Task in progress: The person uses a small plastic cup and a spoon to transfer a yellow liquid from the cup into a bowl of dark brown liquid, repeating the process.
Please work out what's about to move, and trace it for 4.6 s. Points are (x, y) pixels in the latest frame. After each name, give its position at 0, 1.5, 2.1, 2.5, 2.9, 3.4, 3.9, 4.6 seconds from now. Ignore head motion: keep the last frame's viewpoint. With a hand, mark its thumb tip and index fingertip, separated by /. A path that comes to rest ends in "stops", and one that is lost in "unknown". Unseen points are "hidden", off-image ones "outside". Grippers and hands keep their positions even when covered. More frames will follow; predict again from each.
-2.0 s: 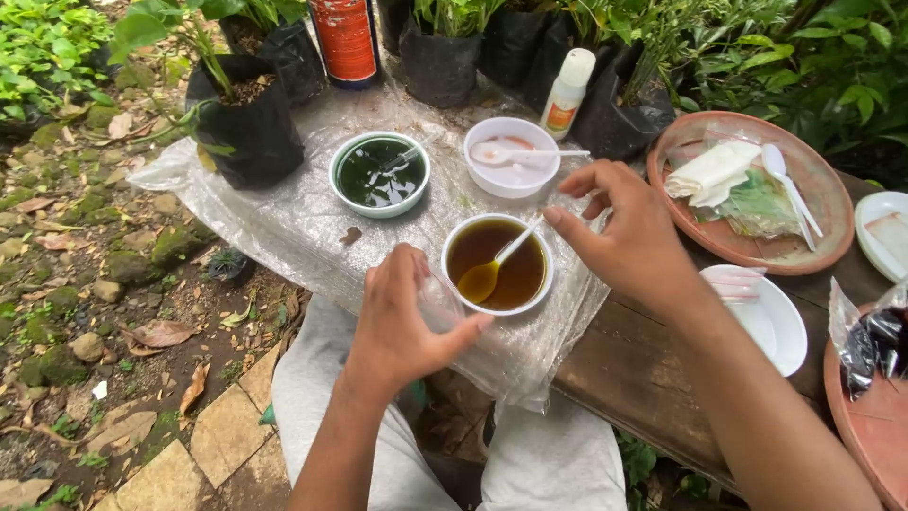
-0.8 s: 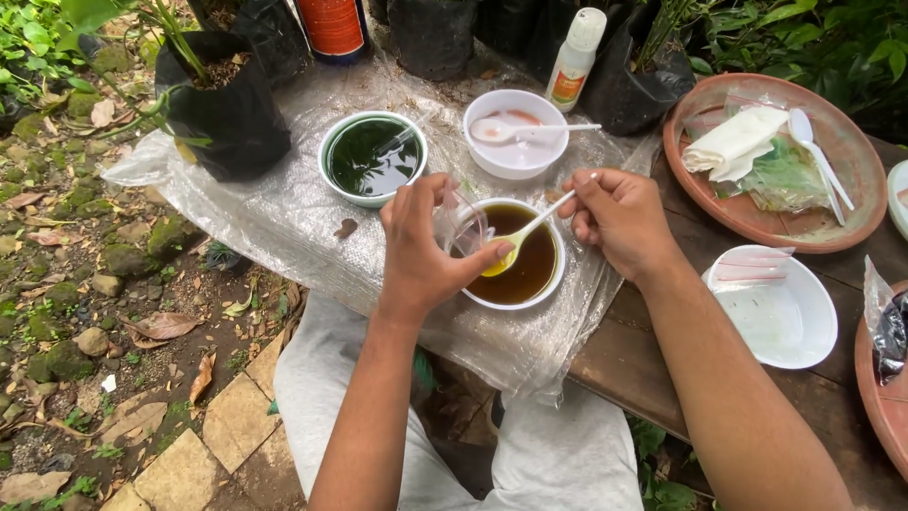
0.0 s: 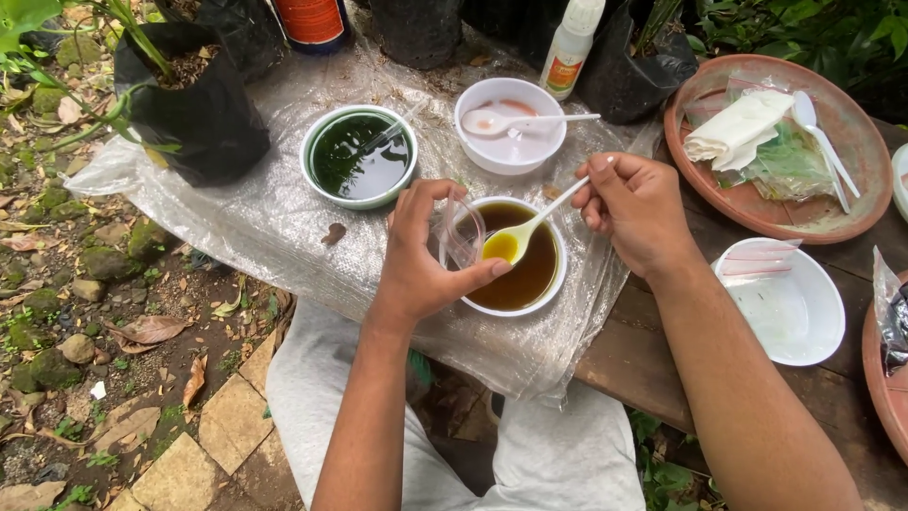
white plastic spoon: (532, 224) (532, 208) (480, 248) (473, 252) (517, 210) (542, 231) (534, 229) (529, 227)
small clear plastic pouch: (460, 236) (474, 238) (474, 241) (475, 240) (455, 239) (432, 219) (436, 219) (440, 222)
left hand: (506, 271)/(464, 194) (527, 264)/(463, 204) (519, 260)/(469, 214) (516, 253)/(470, 209) (511, 251)/(454, 196) (475, 237)/(440, 181) (479, 239)/(445, 180) (488, 245)/(450, 181)
right hand: (593, 148)/(580, 171) (615, 147)/(592, 171) (492, 262)/(489, 251) (493, 265)/(492, 256) (590, 178)/(576, 188) (605, 150)/(579, 177) (600, 152)/(575, 177) (596, 155)/(571, 179)

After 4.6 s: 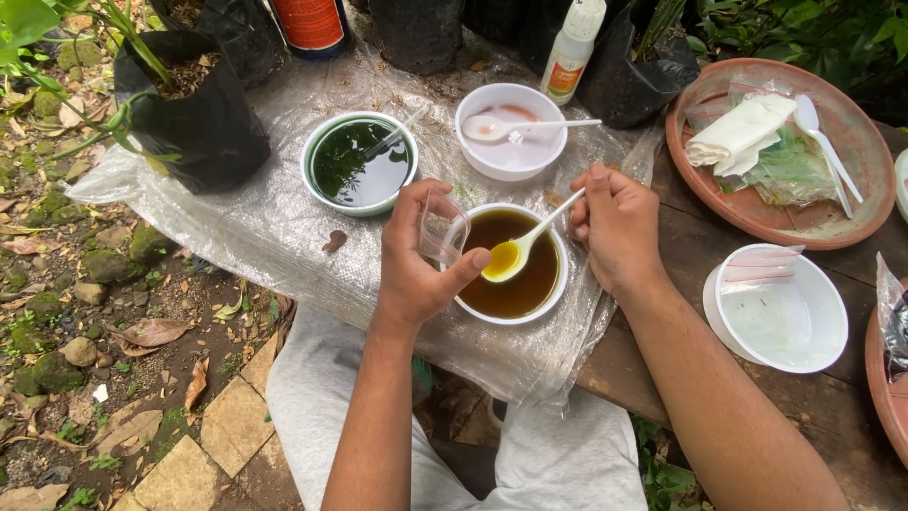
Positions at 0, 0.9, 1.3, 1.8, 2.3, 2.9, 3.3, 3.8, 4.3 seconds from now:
white plastic spoon: (532, 236) (544, 223) (545, 226) (554, 211) (534, 209) (468, 239) (544, 190) (540, 228) (527, 224)
small clear plastic pouch: (443, 233) (457, 240) (457, 240) (459, 239) (467, 239) (458, 235) (444, 234) (436, 226) (427, 224)
left hand: (491, 256)/(452, 191) (503, 269)/(461, 202) (505, 268)/(462, 201) (507, 271)/(465, 199) (512, 269)/(473, 199) (513, 256)/(461, 208) (495, 246)/(451, 210) (476, 227)/(446, 203) (468, 210)/(446, 197)
right hand: (599, 163)/(574, 186) (631, 148)/(599, 173) (621, 149)/(591, 177) (653, 141)/(617, 165) (652, 153)/(615, 172) (511, 251)/(493, 245) (661, 147)/(621, 157) (607, 158)/(584, 176) (600, 160)/(576, 178)

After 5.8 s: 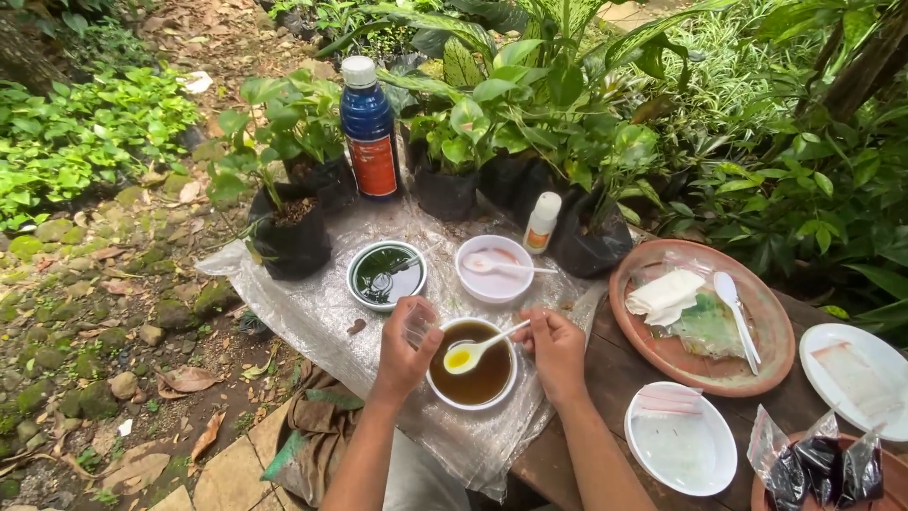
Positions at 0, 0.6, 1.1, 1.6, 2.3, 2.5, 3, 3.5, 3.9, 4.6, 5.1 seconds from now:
white plastic spoon: (484, 345) (481, 350) (484, 350) (485, 350) (486, 349) (489, 348) (497, 341) (516, 325) (485, 328) (445, 344) (493, 315)
small clear plastic pouch: (418, 328) (419, 329) (422, 329) (421, 328) (425, 328) (425, 327) (427, 331) (438, 338) (439, 340) (432, 340) (430, 339)
left hand: (442, 326)/(435, 312) (443, 326)/(436, 311) (444, 327)/(437, 314) (442, 328)/(439, 316) (445, 331)/(440, 315) (447, 333)/(440, 316) (452, 338)/(442, 319) (466, 357)/(447, 327) (470, 357)/(448, 324) (465, 348)/(433, 327) (462, 348)/(432, 324)
right hand: (536, 308)/(519, 315) (533, 310)/(517, 319) (533, 309)/(517, 318) (531, 308)/(516, 317) (535, 308)/(519, 319) (537, 308)/(520, 318) (555, 304)/(537, 313) (585, 299)/(565, 305) (550, 308)/(532, 313) (468, 357)/(460, 342) (562, 308)/(545, 303)

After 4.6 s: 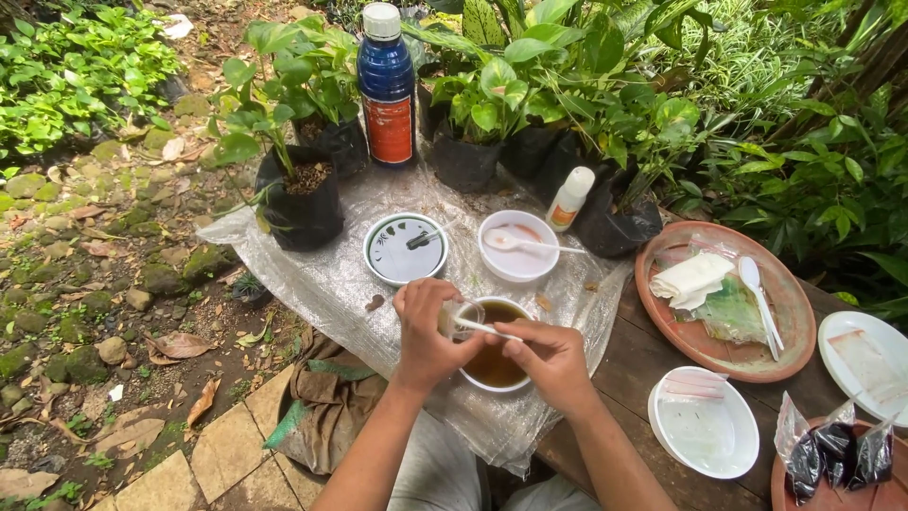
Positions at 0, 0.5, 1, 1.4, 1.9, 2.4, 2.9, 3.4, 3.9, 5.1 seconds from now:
white plastic spoon: (478, 326) (522, 296) (521, 323) (519, 314) (516, 310) (517, 309) (520, 309) (535, 300) (507, 310) (532, 303)
left hand: (494, 330)/(461, 308) (490, 329)/(459, 304) (477, 319)/(458, 299) (476, 321)/(460, 298) (480, 325)/(464, 304) (483, 330)/(463, 305) (491, 334)/(465, 305) (493, 335)/(466, 306) (494, 337)/(468, 306) (475, 320)/(459, 298)
right hand: (503, 341)/(494, 325) (596, 291)/(578, 285) (578, 287)/(563, 295) (575, 287)/(561, 293) (574, 288)/(561, 290) (574, 288)/(559, 291) (580, 287)/(564, 291) (607, 286)/(588, 286) (576, 294)/(558, 294) (598, 289)/(580, 289)

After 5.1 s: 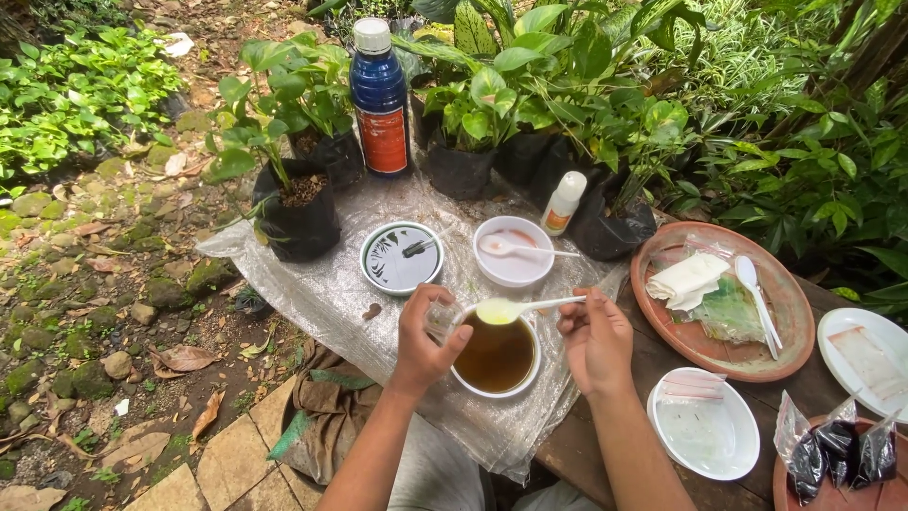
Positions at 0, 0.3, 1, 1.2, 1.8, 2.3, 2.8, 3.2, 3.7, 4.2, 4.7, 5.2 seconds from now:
white plastic spoon: (528, 307) (513, 325) (510, 315) (510, 315) (528, 299) (483, 316) (527, 299) (517, 323) (517, 325) (516, 315) stops
left hand: (471, 325)/(456, 304) (466, 324)/(455, 302) (468, 323)/(456, 303) (468, 322)/(457, 303) (484, 336)/(458, 306) (490, 333)/(460, 309) (477, 323)/(455, 309) stops
right hand: (593, 291)/(576, 292) (571, 293)/(557, 301) (570, 294)/(556, 297) (569, 295)/(555, 296) (600, 289)/(582, 290) (539, 320)/(530, 308) (591, 284)/(573, 283) (569, 286)/(555, 292) (568, 284)/(555, 290) (568, 289)/(559, 291) stops

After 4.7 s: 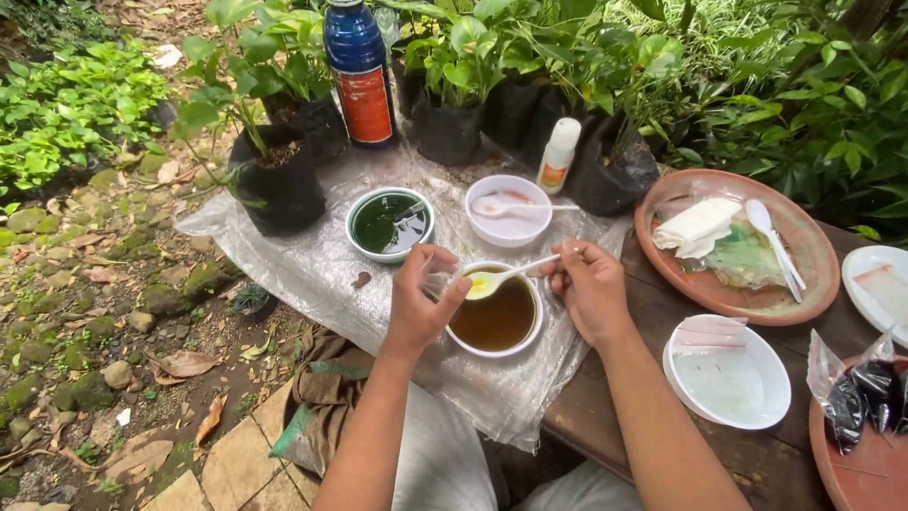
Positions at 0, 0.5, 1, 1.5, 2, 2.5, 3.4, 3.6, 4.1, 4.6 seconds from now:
white plastic spoon: (506, 274) (508, 274) (507, 274) (517, 270) (515, 268) (511, 268) (513, 269) (513, 272) (538, 231) (485, 235)
left hand: (472, 280)/(451, 262) (472, 279)/(452, 264) (471, 281)/(452, 264) (461, 274)/(444, 261) (459, 269)/(446, 261) (459, 263)/(443, 256) (466, 260)/(445, 255) (485, 285)/(455, 263) stops
right hand: (563, 246)/(555, 251) (560, 248)/(554, 251) (566, 247)/(555, 250) (578, 241)/(566, 247) (574, 240)/(565, 244) (572, 237)/(562, 243) (572, 241)/(563, 247) (572, 243)/(562, 248) (605, 193)/(591, 200) (538, 182)/(530, 188)

